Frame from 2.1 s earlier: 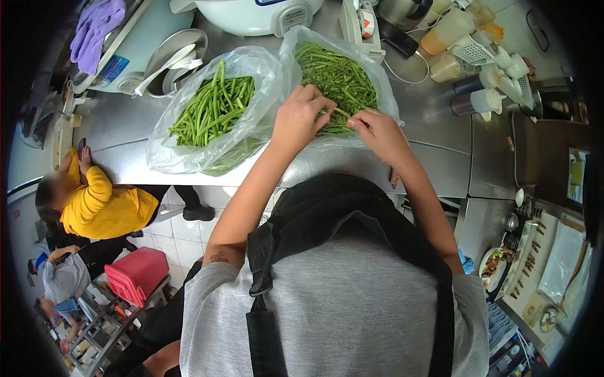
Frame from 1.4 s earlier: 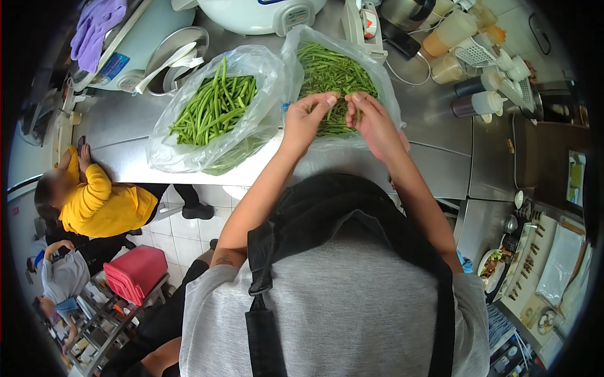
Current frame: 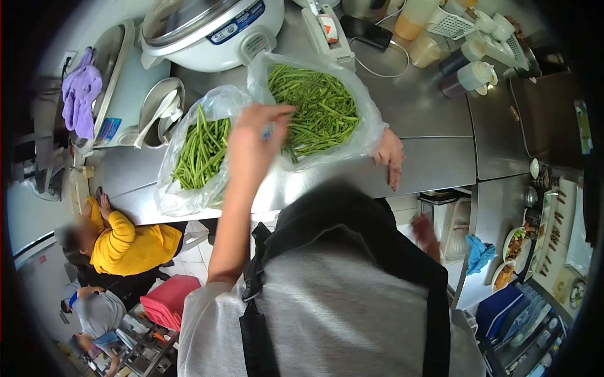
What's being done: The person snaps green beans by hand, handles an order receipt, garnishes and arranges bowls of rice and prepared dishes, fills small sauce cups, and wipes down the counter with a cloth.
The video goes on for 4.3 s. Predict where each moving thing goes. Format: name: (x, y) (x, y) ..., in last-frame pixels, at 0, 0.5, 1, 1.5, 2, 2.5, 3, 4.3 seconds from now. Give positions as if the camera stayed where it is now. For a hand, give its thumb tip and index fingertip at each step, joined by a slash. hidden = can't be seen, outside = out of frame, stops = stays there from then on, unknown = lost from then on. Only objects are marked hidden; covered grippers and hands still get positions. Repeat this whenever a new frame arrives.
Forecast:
green bean: hidden hidden (320, 113) (363, 136) (363, 110) (328, 131) (293, 135) hidden
left hand: (283, 124)/(288, 112) (351, 121)/(353, 111) (309, 111)/(309, 104) (350, 135)/(356, 136) (375, 150)/(359, 123) (297, 141)/(308, 129) (284, 138)/(285, 128) (291, 148)/(291, 136)
right hand: (423, 216)/(417, 220) (386, 208)/(382, 211) (401, 215)/(397, 219) (438, 151)/(429, 136) (372, 127)/(365, 118) (346, 101)/(330, 114) (300, 137)/(303, 133) (336, 113)/(328, 101)

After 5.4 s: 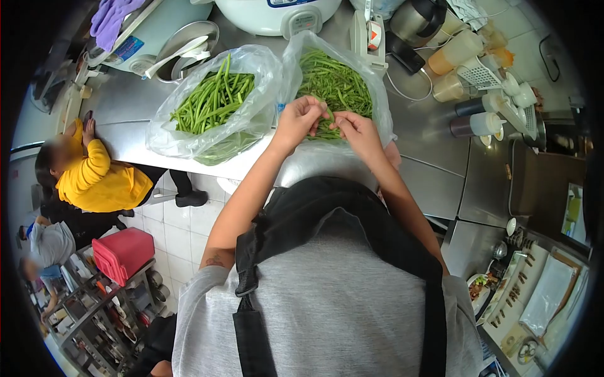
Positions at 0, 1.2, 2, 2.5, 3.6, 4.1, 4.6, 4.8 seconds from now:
green bean: (330, 116) (208, 112) hidden hidden hidden hidden hidden hidden
green bean: hidden hidden (340, 102) hidden hidden hidden hidden (338, 120)
left hand: (323, 108)/(323, 110) (198, 120)/(194, 118) (331, 112)/(328, 108) (314, 106)/(314, 100) (314, 124)/(313, 120) (315, 133)/(312, 126) (325, 121)/(325, 116) (329, 122)/(330, 117)
right hand: (334, 120)/(331, 119) (321, 99)/(322, 101) (357, 92)/(344, 99) (323, 129)/(319, 132) (337, 125)/(346, 129) (334, 138)/(331, 129) (343, 123)/(343, 119) (344, 129)/(348, 120)

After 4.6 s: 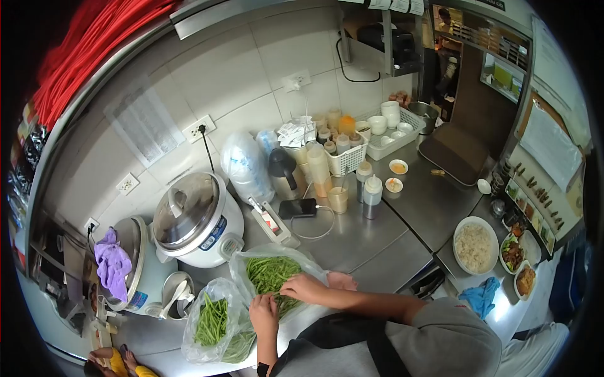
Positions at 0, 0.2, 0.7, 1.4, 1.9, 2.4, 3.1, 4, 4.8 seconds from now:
white order receipt: hidden hidden hidden hidden hidden hidden hidden (383, 179) outside
white order receipt: hidden hidden hidden hidden hidden hidden hidden (342, 194) (313, 248)
green bean: hidden (278, 294) (275, 288) (261, 301) (249, 305) hidden hidden hidden hidden
left hand: (273, 300)/(272, 297) (273, 299)/(272, 296) (263, 291)/(266, 282) (254, 307)/(253, 302) (246, 310)/(243, 306) (216, 319)/(203, 312) (301, 241)/(295, 233) (350, 190)/(342, 187) (307, 239)/(298, 231)
right hand: (284, 293)/(284, 290) (284, 296)/(284, 290) (287, 281)/(282, 285) (275, 294)/(271, 298) (253, 305)/(258, 313) (263, 277)/(262, 272) (405, 29)/(406, 31) (407, 158)/(406, 157) outside

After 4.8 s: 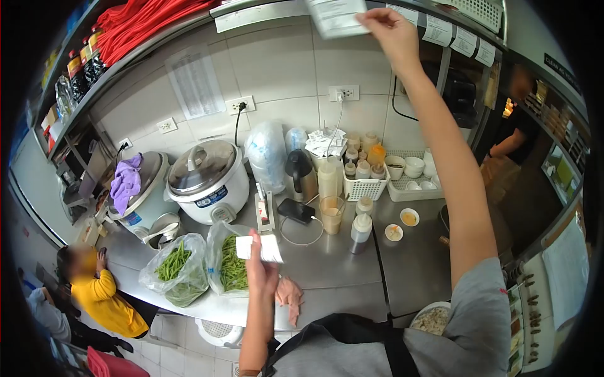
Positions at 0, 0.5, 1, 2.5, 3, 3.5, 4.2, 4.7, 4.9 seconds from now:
large white bowl of rice: (432, 320) (432, 320) (432, 320) (432, 320) (432, 320) (432, 320) (432, 320) (432, 320) (435, 334)
white order receipt: (338, 17) (361, 11) hidden hidden hidden (360, 14) stops
white order receipt: (260, 248) (246, 326) (160, 370) (56, 329) hidden hidden hidden hidden hidden
left hand: (256, 238)/(258, 229) (237, 311)/(238, 308) (149, 371)/(149, 370) outside outside outside outside (386, 340)/(392, 335) (416, 329)/(417, 322)
right hand: (359, 21)/(362, 17) (374, 16)/(393, 11) (157, 360)/(157, 356) (58, 328)/(59, 329) outside outside outside outside outside

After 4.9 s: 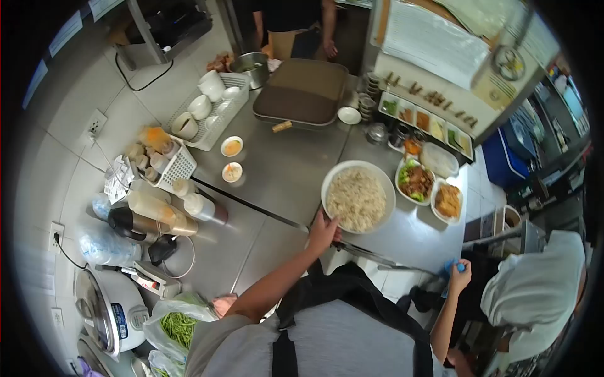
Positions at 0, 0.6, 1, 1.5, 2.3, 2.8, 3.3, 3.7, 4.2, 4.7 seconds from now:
blue cloth: (457, 268) (346, 163) (353, 170) (389, 239) (400, 233) stops
large white bowl of rice: (358, 197) (332, 204) (328, 196) (360, 199) (361, 184) stops
metal garnish spoon: hidden hidden hidden hidden hidden hidden hidden hidden (424, 124) (430, 112)
wooden clothespin: (282, 126) (282, 126) (282, 126) (282, 126) (284, 122) (359, 133) (407, 82) hidden hidden hidden
left hand: (337, 215)/(331, 207) (315, 177)/(308, 177) (305, 172)/(294, 179) (337, 212)/(329, 216) (294, 125)/(286, 114) (361, 131)/(349, 106) (312, 155)/(303, 139) (312, 152)/(307, 142) stops
right hand: (457, 265)/(460, 264) (348, 165)/(341, 157) (353, 173)/(345, 164) (394, 234)/(393, 225) (365, 139)/(361, 136) (367, 126)/(366, 124) (410, 80)/(406, 74) (420, 107)/(424, 102) (426, 131)/(427, 126) (438, 117)/(434, 114)

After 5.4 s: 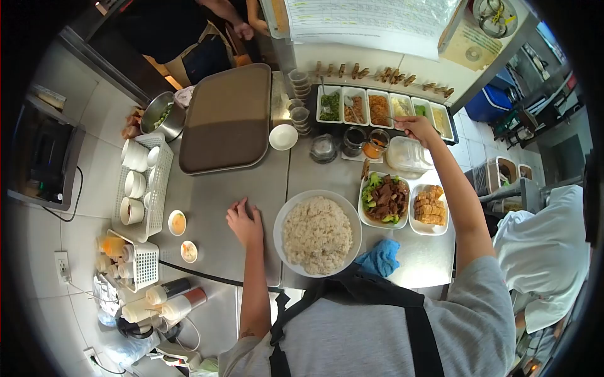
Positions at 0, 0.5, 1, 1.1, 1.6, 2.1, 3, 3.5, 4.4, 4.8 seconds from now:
white rice paddle: hidden hidden hidden hidden hidden hidden outside outside (348, 268) (323, 252)
metal garnish spoon: (388, 118) (351, 183) (326, 222) (318, 228) (346, 230) hidden hidden hidden hidden hidden
left hand: (253, 208)/(245, 200) (251, 214)/(245, 205) (250, 249)/(245, 239) (250, 249)/(245, 239) (251, 249)/(246, 238) (239, 318)/(229, 309) outside outside (323, 359)/(317, 347) (332, 324)/(328, 312)
right hand: (398, 124)/(395, 120) (374, 201)/(367, 193) (350, 237)/(344, 227) (345, 241)/(340, 232) (370, 247)/(361, 241) (399, 113)/(406, 113) outside outside (371, 289)/(370, 276) (353, 254)/(339, 243)

